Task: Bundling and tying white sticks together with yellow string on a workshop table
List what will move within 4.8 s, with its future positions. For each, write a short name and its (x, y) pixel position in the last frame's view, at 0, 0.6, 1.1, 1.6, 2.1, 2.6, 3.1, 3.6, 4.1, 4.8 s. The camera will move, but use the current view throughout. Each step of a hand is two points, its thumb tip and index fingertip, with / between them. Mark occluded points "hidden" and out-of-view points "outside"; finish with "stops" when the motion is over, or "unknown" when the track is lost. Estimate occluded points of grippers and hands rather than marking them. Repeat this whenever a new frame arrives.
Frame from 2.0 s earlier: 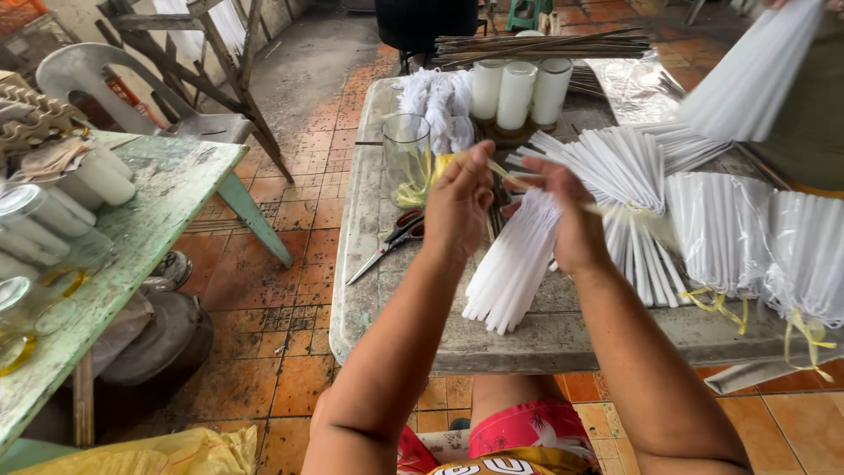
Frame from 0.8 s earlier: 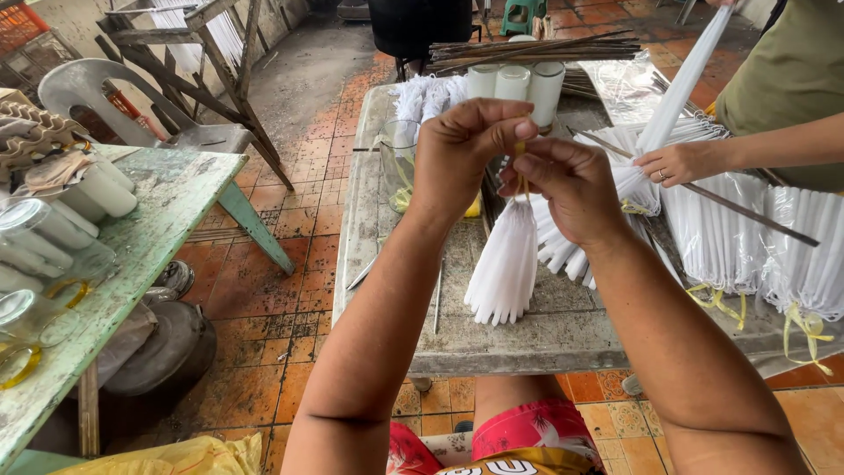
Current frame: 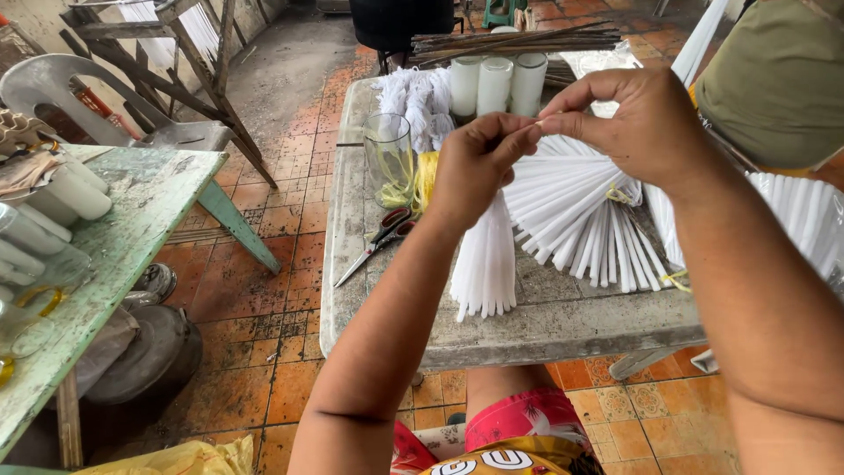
bundle of white sticks with yellow loop: (485, 260) (482, 256) (488, 249) (485, 257) (479, 256) (482, 263) (502, 258) (544, 274) (563, 218) (644, 141)
left hand: (534, 132)/(538, 132) (552, 133)/(557, 133) (509, 142)/(510, 146) (515, 157)/(509, 154) (496, 156)/(502, 158) (512, 160)/(508, 158) (539, 154)/(535, 162) (561, 134)/(563, 138) (653, 8)/(627, 42) (676, 54)/(679, 56)
right hand: (539, 122)/(546, 114) (541, 141)/(526, 143) (517, 156)/(525, 151) (523, 154)/(523, 154) (511, 155)/(513, 155) (526, 148)/(526, 156) (553, 123)/(551, 131) (667, 62)/(638, 60) (651, 223)/(655, 210) (650, 245)/(654, 235)

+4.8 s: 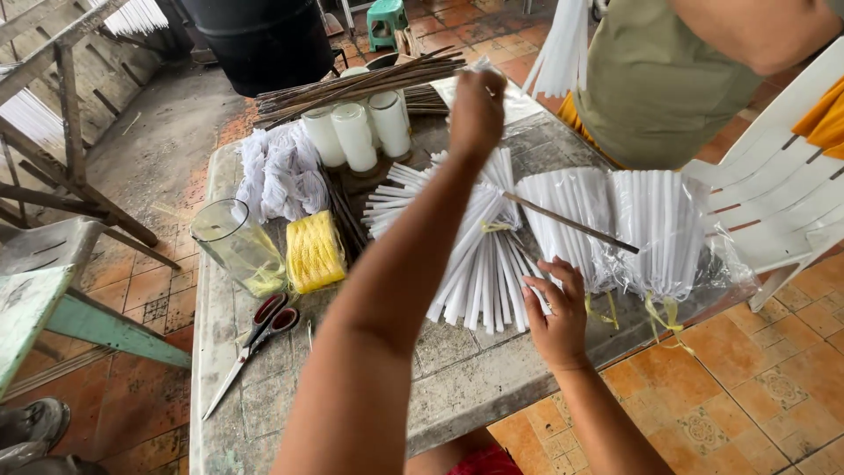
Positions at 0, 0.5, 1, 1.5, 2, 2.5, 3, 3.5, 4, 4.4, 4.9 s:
bundle of white sticks with yellow loop: (493, 178) (456, 165) stops
strip of yellow string: hidden hidden hidden hidden (367, 388) (359, 384) (383, 411) (377, 402) (371, 391) (357, 375) hidden
strip of yellow string: hidden hidden hidden hidden hidden hidden hidden hidden (319, 360) (294, 269) (500, 285)
left hand: (497, 87)/(501, 88) (457, 257)/(465, 248) (163, 203)/(169, 215) (294, 342)/(284, 348) (337, 407)/(351, 406) (311, 401)/(323, 421) (184, 222)/(166, 221) (227, 230)/(229, 236) (278, 375)/(295, 377) (337, 411)/(344, 372) (100, 172)/(123, 187)
right hand: (525, 287)/(525, 277) (522, 289)/(521, 283) (520, 283)/(521, 278) (356, 368)/(351, 323) (407, 349)/(399, 346) (425, 300)/(409, 303) (441, 317)/(418, 327) (390, 319)/(385, 289) (358, 325)/(358, 326) (413, 288)/(397, 288) (598, 312)/(590, 311)

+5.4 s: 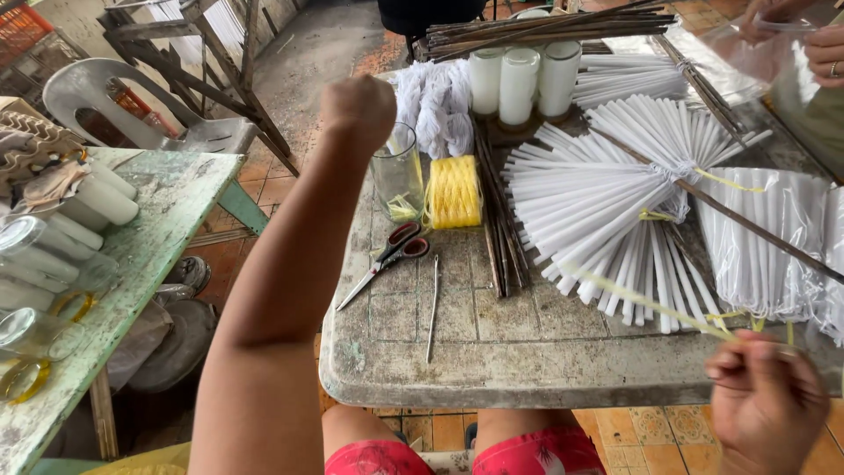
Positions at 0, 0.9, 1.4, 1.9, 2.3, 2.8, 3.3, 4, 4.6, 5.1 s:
scissors with red and black handles: (381, 264) (381, 264) (381, 264) (381, 264) (381, 264) (388, 262) (376, 255) (396, 253) (392, 263) (392, 263)
strip of yellow string: (646, 303) (408, 347) (392, 158) (465, 204) (448, 278) (442, 267) (395, 273) (430, 287) stops
left hand: (373, 89)/(371, 123) (506, 387)/(511, 384) (400, 75)/(410, 86) (449, 193)/(446, 199) (449, 309)/(455, 308) (381, 279)/(374, 269) (366, 274)/(362, 266) (383, 271)/(378, 267) (400, 273)/(395, 256) (488, 299)/(493, 281)
right hand: (753, 349)/(749, 344) (527, 383)/(526, 379) (652, 299)/(689, 256) (728, 355)/(740, 345) (478, 342)/(473, 324) (473, 309)/(461, 301) (433, 292)/(421, 289) (481, 282)/(480, 263) outside outside

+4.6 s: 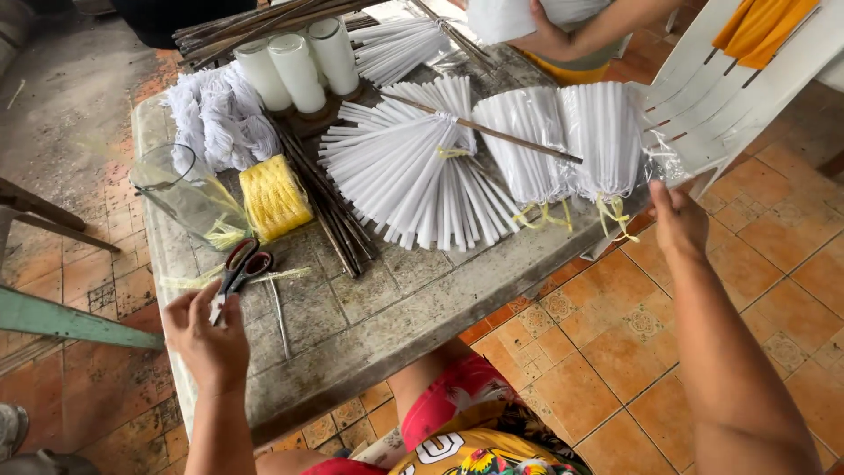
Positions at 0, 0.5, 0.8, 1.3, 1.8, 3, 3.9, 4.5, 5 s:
plastic-bagged bundle of white sticks: (604, 142) (677, 138) (603, 178) (358, 311) (300, 304) (275, 362) (276, 369) (229, 405) (265, 371)
left hand: (234, 296)/(218, 282) (327, 280)/(323, 262) (520, 344)/(484, 254) (377, 334)/(325, 241) (356, 303)/(259, 230) (305, 160)/(301, 158) (329, 169)/(328, 174) (284, 200)/(273, 186) (290, 208)/(278, 202)
right hand: (657, 178)/(650, 208) (777, 76)/(772, 105) unknown

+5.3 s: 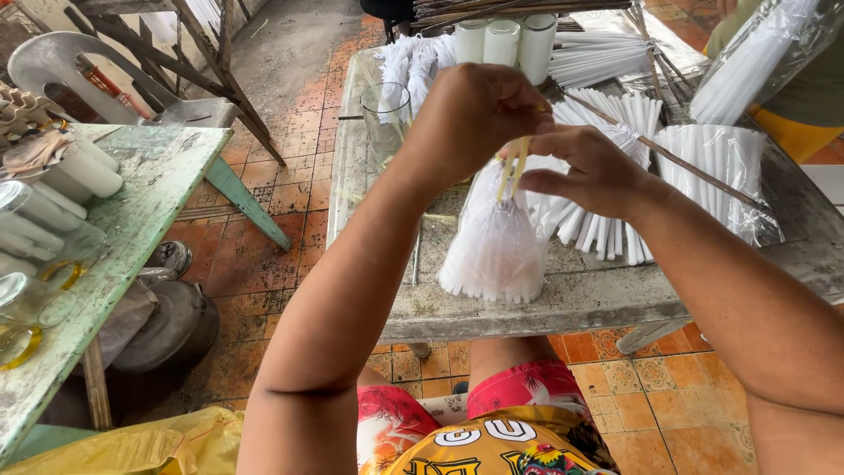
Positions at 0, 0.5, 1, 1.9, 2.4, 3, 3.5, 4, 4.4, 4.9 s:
plastic-bagged bundle of white sticks: (494, 240) (510, 254) (501, 249) (503, 255) (506, 252) (495, 245) (491, 248) (491, 245) (482, 240) (478, 240)
left hand: (542, 124)/(544, 117) (533, 278)/(506, 241) (518, 209)/(500, 199) (513, 228)/(510, 222) (512, 232)/(506, 222) (509, 207)/(499, 194) (510, 201)/(508, 191) (511, 194)/(499, 192) (451, 214)/(431, 144) (485, 227)/(468, 156)
right hand: (519, 170)/(504, 156) (502, 163)/(507, 161) (503, 161)/(511, 169) (514, 192)/(498, 178) (496, 170)/(506, 159) (506, 179)/(501, 168) (556, 231)/(531, 193) (501, 257)/(491, 188) (470, 207)/(479, 170) (474, 204)/(481, 183)

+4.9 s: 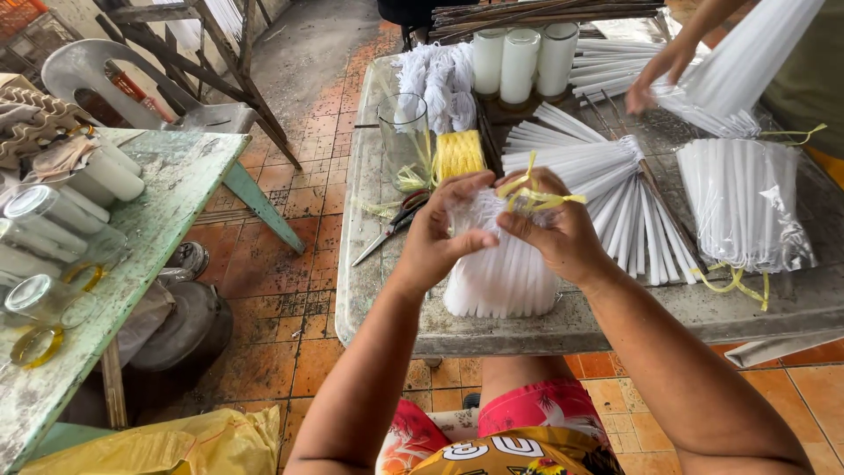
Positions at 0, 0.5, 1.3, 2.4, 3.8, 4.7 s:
plastic-bagged bundle of white sticks: (498, 264) (505, 271) (498, 272) (507, 276) (500, 282) (477, 212)
strip of yellow string: (376, 208) (376, 208) (376, 208) (376, 208) (376, 208) (422, 194)
left hand: (506, 252)/(489, 177) (517, 215)/(503, 191) (496, 220)/(485, 164) (550, 264)/(545, 213) (550, 225)/(538, 206) (411, 182)/(421, 182)
right hand: (495, 226)/(502, 204) (498, 210)/(508, 206) (486, 217)/(486, 210) (533, 230)/(538, 226) (481, 261)/(476, 249) (503, 186)/(488, 196)

